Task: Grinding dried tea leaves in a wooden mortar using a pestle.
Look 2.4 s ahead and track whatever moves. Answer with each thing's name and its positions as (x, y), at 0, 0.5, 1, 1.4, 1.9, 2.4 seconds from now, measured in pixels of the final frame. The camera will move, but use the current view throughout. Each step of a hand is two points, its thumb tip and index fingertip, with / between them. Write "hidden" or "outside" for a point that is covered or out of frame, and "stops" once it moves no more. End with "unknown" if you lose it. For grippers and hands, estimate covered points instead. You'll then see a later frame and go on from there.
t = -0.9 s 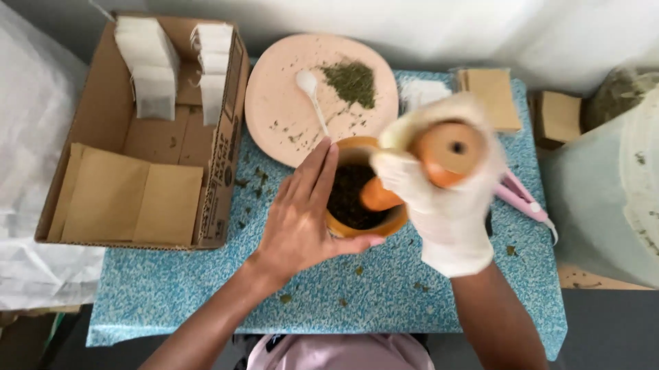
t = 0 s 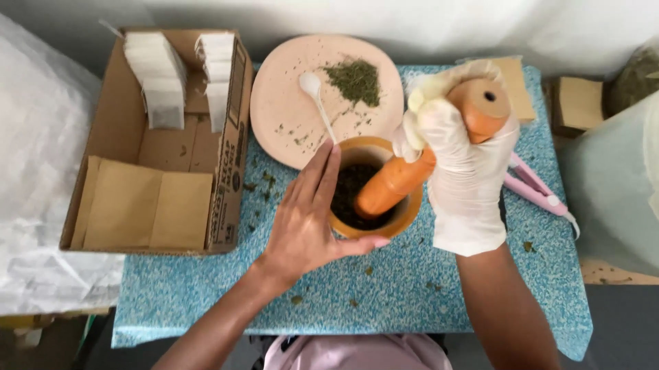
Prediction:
orange wooden pestle: (430, 154) (398, 157) (396, 166) (409, 182) (384, 172) (392, 182)
left hand: (382, 245)/(333, 150) (382, 244)/(333, 149) (393, 248)/(327, 151) (351, 252)/(347, 136) (366, 257)/(337, 141) (361, 253)/(340, 143)
right hand: (411, 113)/(409, 123) (368, 129)/(389, 100) (382, 150)/(394, 109) (409, 127)/(421, 142) (376, 134)/(381, 134) (380, 134)/(393, 148)

